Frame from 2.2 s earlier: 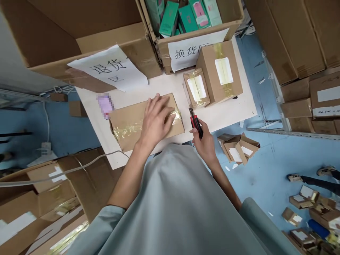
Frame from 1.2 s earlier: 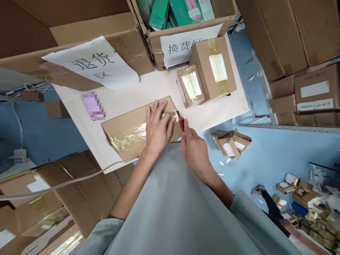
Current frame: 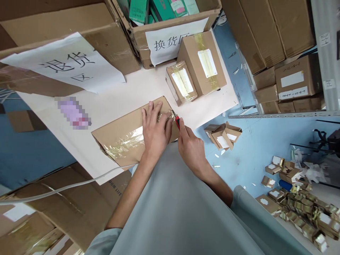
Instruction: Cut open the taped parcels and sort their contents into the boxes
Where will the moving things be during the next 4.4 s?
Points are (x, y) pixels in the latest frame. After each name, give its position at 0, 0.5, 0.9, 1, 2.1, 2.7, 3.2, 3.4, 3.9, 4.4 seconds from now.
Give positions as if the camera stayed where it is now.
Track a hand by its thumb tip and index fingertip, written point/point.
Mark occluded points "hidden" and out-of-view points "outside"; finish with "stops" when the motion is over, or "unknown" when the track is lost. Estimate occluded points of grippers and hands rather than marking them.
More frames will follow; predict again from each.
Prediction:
long taped cardboard box: (135, 133) (134, 132) (139, 134) (140, 134) (143, 128) (120, 148) (122, 135) (132, 125) (121, 136) (136, 139)
red and black utility knife: (177, 120) (173, 114) (177, 116) (178, 121) (192, 119) (182, 114) (187, 119) (189, 121) stops
left hand: (172, 120)/(172, 111) (173, 120)/(173, 112) (174, 121)/(173, 117) (175, 121)/(173, 117) (133, 128)/(101, 119) (77, 160)/(54, 149) (68, 161)/(71, 148) (88, 145)/(100, 138) (73, 165)/(101, 159) (120, 174)/(101, 155)
right hand: (183, 137)/(178, 119) (179, 132)/(174, 114) (185, 135)/(179, 118) (186, 137)/(180, 120) (192, 122)/(191, 121) (179, 119)/(179, 119) unknown

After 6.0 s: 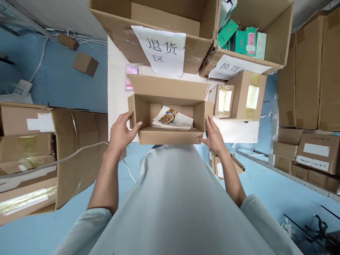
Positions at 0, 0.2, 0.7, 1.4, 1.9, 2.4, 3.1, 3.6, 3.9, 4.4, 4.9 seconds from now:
long taped cardboard box: (169, 113) (167, 114) (161, 115) (159, 115) (162, 112) (163, 118) (154, 112) stops
white illustrated book: (173, 118) (173, 118) (175, 118) (175, 117) (172, 116) (182, 111) (199, 93) (224, 136) (241, 136) (228, 140) (218, 134)
translucent white wrapping sheet: hidden hidden hidden hidden (181, 119) (162, 112) (203, 120) (269, 157) (280, 143) (249, 135) (230, 131)
left hand: (140, 122)/(134, 111) (154, 122)/(149, 109) (182, 128)/(182, 128) (178, 125)/(181, 123) (177, 118)/(179, 115) (153, 99)/(153, 95) (187, 121)/(189, 110) (218, 129)/(219, 107) (237, 133)/(234, 119) (228, 145)/(224, 134) unknown
right hand: (196, 138)/(205, 116) (196, 138)/(202, 115) (196, 138)/(202, 118) (195, 138)/(198, 118) (195, 137)/(197, 118) (198, 132)/(206, 113) (165, 127)/(180, 108) (239, 153)/(244, 140) (258, 146)/(259, 136) (241, 141)/(239, 138) (226, 134)/(229, 133)

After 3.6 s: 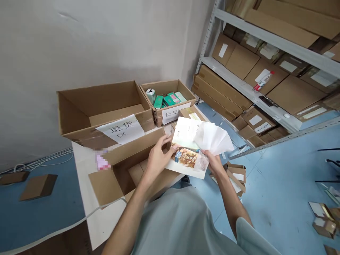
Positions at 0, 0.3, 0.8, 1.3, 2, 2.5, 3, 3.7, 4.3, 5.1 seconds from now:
long taped cardboard box: (135, 169) (135, 169) (135, 169) (135, 169) (149, 165) (141, 154) (125, 140) stops
white illustrated book: (189, 147) (204, 141) (208, 151) (200, 153) (201, 151) (201, 151) (201, 151) (202, 151) (204, 149) (202, 151)
translucent white wrapping sheet: (214, 139) (220, 129) (215, 138) (205, 145) (208, 147) (208, 147) (208, 147) (210, 146) (209, 145) (172, 147)
left hand: (176, 144)/(170, 134) (195, 140)/(189, 134) (208, 154)/(200, 149) unknown
right hand: (201, 149)/(201, 141) (213, 139)/(212, 134) (214, 145)/(212, 144) (204, 148)/(206, 147) (186, 149)/(185, 153) (170, 144)/(170, 149) (165, 134)/(164, 135) (208, 152)/(213, 146) (213, 145)/(210, 144) (178, 146)/(177, 132)

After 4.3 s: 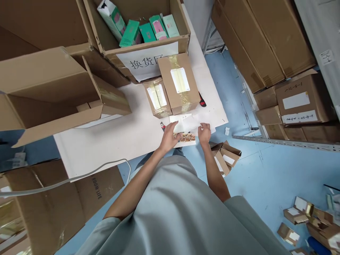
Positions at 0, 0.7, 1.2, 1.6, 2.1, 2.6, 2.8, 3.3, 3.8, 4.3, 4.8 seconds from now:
white illustrated book: (183, 130) (183, 131) (183, 131) (183, 131) (183, 130) (181, 130) (175, 132) (79, 118) outside outside outside
translucent white wrapping sheet: (199, 123) (126, 123) (63, 88) (85, 109) stops
left hand: (181, 134)/(179, 122) (84, 126)/(90, 117) (1, 115)/outside (24, 124)/(27, 121) (134, 133)/(137, 127) (149, 134)/(146, 135) (137, 131)/(141, 126) (41, 143)/(86, 136) outside outside outside
right hand: (200, 127)/(198, 124) (102, 134)/(109, 108) (46, 103)/(44, 101) (77, 119)/(77, 113) (187, 136)/(194, 133) (185, 133)/(190, 138) (180, 137)/(187, 141) (99, 134)/(121, 132) outside outside outside

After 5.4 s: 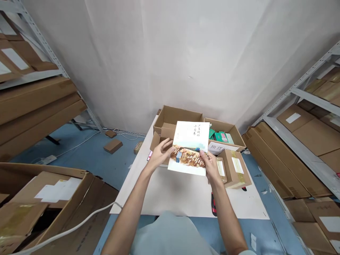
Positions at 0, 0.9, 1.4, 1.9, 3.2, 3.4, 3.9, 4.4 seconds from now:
long taped cardboard box: (164, 139) (164, 139) (164, 139) (164, 139) (226, 157) (282, 189) outside outside
white illustrated book: (190, 147) (182, 163) (180, 172) (192, 120) (182, 129) stops
left hand: (177, 147)/(173, 138) (166, 150)/(165, 150) (171, 165)/(172, 165) unknown
right hand: (200, 150)/(195, 148) (193, 157)/(192, 153) (192, 172)/(189, 177) (208, 128)/(209, 127) (285, 189)/(273, 189) outside outside outside

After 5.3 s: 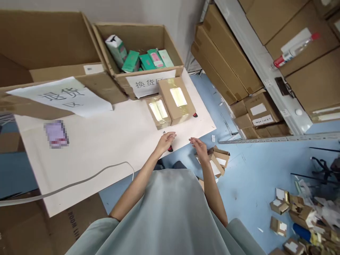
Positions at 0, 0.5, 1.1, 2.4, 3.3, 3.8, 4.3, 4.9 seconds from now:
medium taped parcel with white labels: (177, 99) (177, 99) (177, 99) (177, 96) (118, 153) (122, 151) (121, 156) (115, 145)
left hand: (177, 135)/(176, 134) (159, 131)/(162, 131) (157, 117)/(156, 116) (158, 97)/(148, 83) (91, 184)/(84, 170) (104, 182)/(97, 167) (83, 176)/(87, 172) (84, 174)/(94, 168)
right hand: (193, 139)/(190, 139) (166, 137)/(165, 137) (181, 128)/(180, 132) (206, 115)/(202, 114) (138, 158)/(144, 146) (139, 164)/(144, 150) unknown

